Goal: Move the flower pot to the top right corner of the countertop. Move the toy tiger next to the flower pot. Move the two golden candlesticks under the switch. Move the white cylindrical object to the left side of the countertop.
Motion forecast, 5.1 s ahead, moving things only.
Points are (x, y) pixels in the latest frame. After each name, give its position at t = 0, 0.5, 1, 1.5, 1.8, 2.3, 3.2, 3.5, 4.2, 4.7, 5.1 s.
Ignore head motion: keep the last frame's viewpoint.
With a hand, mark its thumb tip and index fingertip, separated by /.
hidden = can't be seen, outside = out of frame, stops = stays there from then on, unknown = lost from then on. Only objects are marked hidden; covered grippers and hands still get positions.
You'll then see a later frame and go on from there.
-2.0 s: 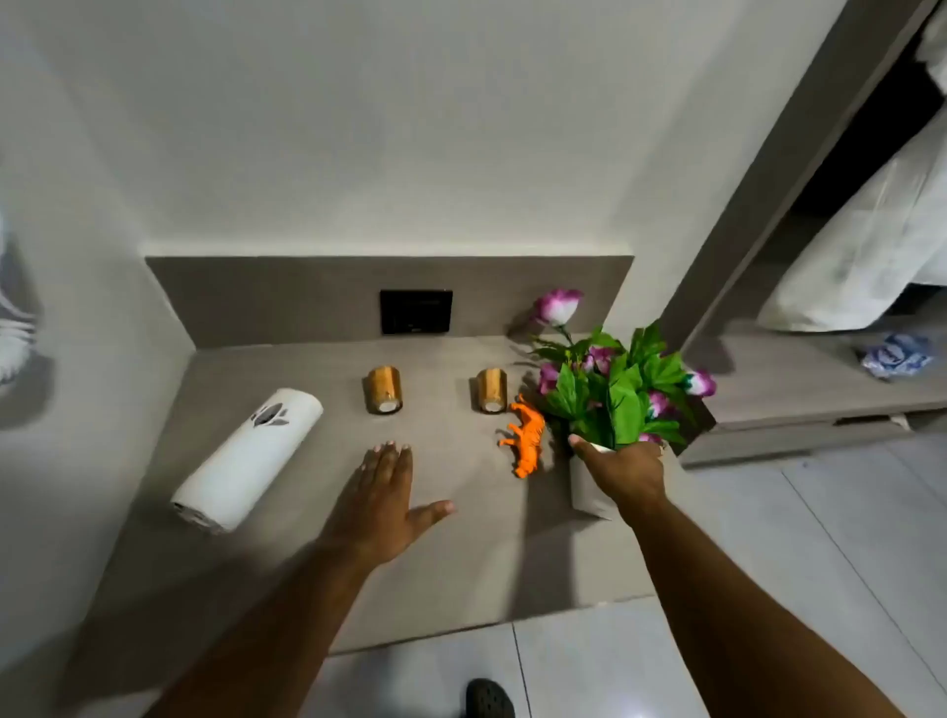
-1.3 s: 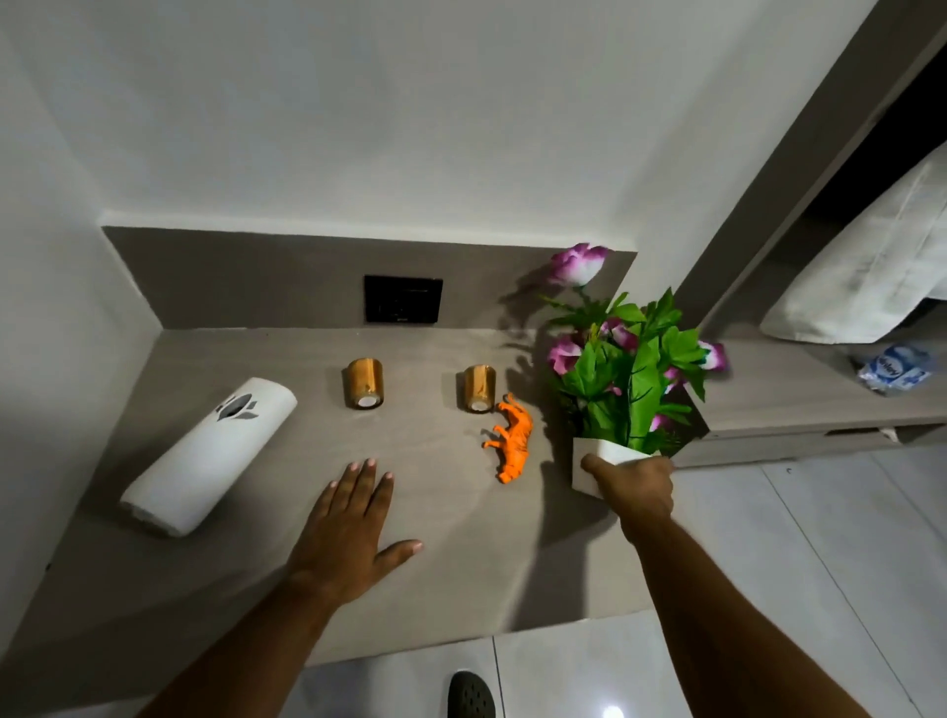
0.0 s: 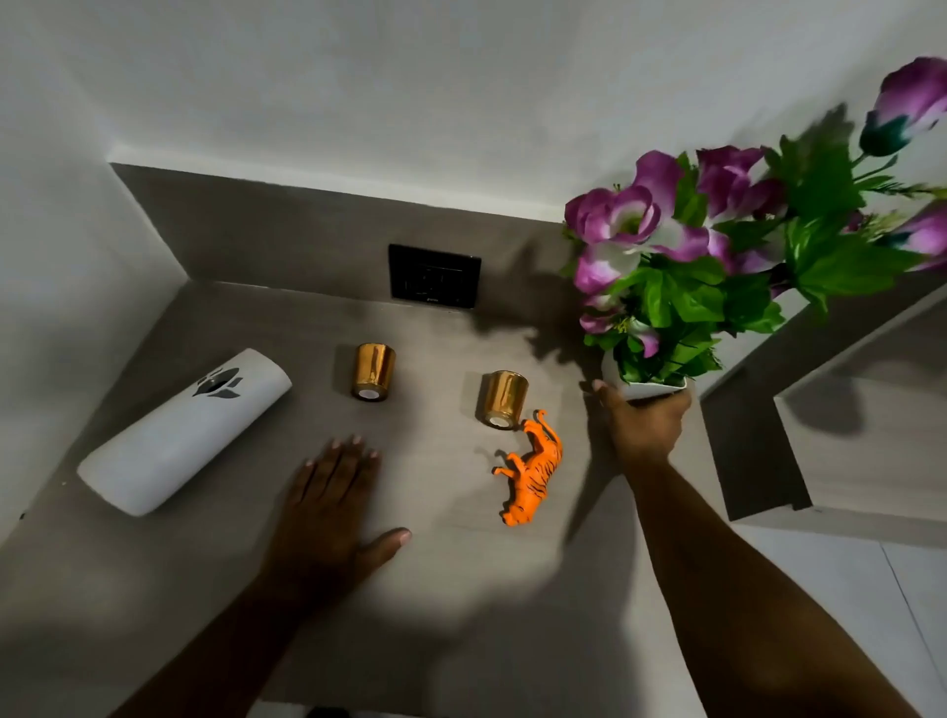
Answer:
orange toy tiger: (534, 469) (521, 474) (577, 445) (576, 424) (578, 429) (580, 438) stops
golden candle holder: (373, 370) (373, 370) (373, 370) (373, 370) (373, 370) (374, 371) (372, 317) stops
golden candle holder: (503, 398) (503, 398) (503, 398) (503, 398) (503, 398) (493, 391) (469, 330) stops
white cylinder with lotus emblem: (185, 431) (185, 431) (185, 431) (185, 431) (185, 431) (185, 431) (185, 431) (185, 431) (203, 416) (175, 283) (165, 282)
left hand: (403, 529)/(373, 452) (398, 530)/(369, 455) (395, 528)/(368, 451) (397, 529)/(370, 452) (394, 505)/(365, 444) (393, 358)/(350, 353) (395, 334)/(367, 304) (373, 354)/(343, 309) (249, 404)/(217, 380) (229, 273)/(141, 255) (213, 271)/(122, 252)
right hand: (596, 384)/(665, 379) (521, 455)/(534, 483) (563, 433)/(583, 462) (578, 408)/(588, 437) (533, 382)/(567, 383) (478, 374)/(501, 393) (443, 339)/(477, 322) (412, 377)/(475, 345) (375, 450)/(445, 394) (372, 444)/(441, 388) (372, 441)/(441, 387)

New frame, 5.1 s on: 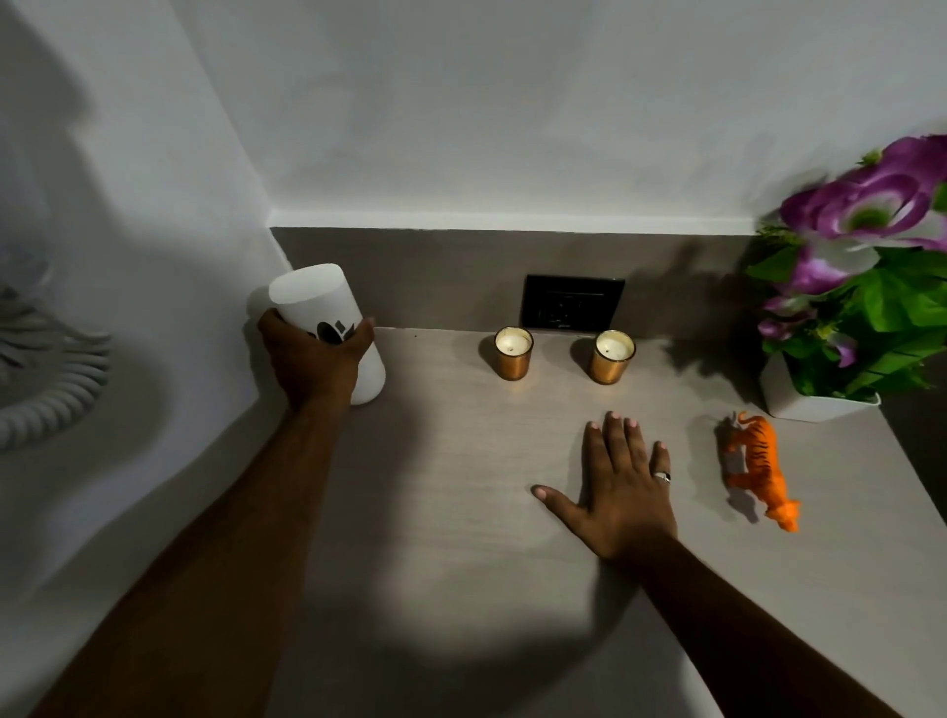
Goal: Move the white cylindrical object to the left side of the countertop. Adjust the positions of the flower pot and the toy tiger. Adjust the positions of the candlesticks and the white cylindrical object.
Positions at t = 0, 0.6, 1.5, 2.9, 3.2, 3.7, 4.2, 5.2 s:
white pot of purple flowers: (873, 296) (873, 296) (906, 271) (894, 274) stops
orange toy tiger: (762, 468) (762, 468) (762, 468) (735, 390) (734, 405) stops
white cylinder with lotus emblem: (330, 335) (329, 335) (329, 335) (329, 335) (329, 335) (329, 335) (329, 335) (319, 297)
left hand: (372, 319)/(290, 309) (531, 508)/(494, 444) (534, 508)/(493, 448) (534, 499)/(491, 436) (530, 416)/(477, 376) (542, 346)/(512, 330) (440, 411)/(387, 397) (374, 338)/(307, 327)
right hand: (543, 480)/(594, 416) (588, 492)/(638, 451) (788, 374)/(856, 374) (717, 391)/(735, 394) (630, 353)/(682, 324) (594, 347)/(623, 335) (537, 465)/(583, 405) (536, 466)/(583, 405)

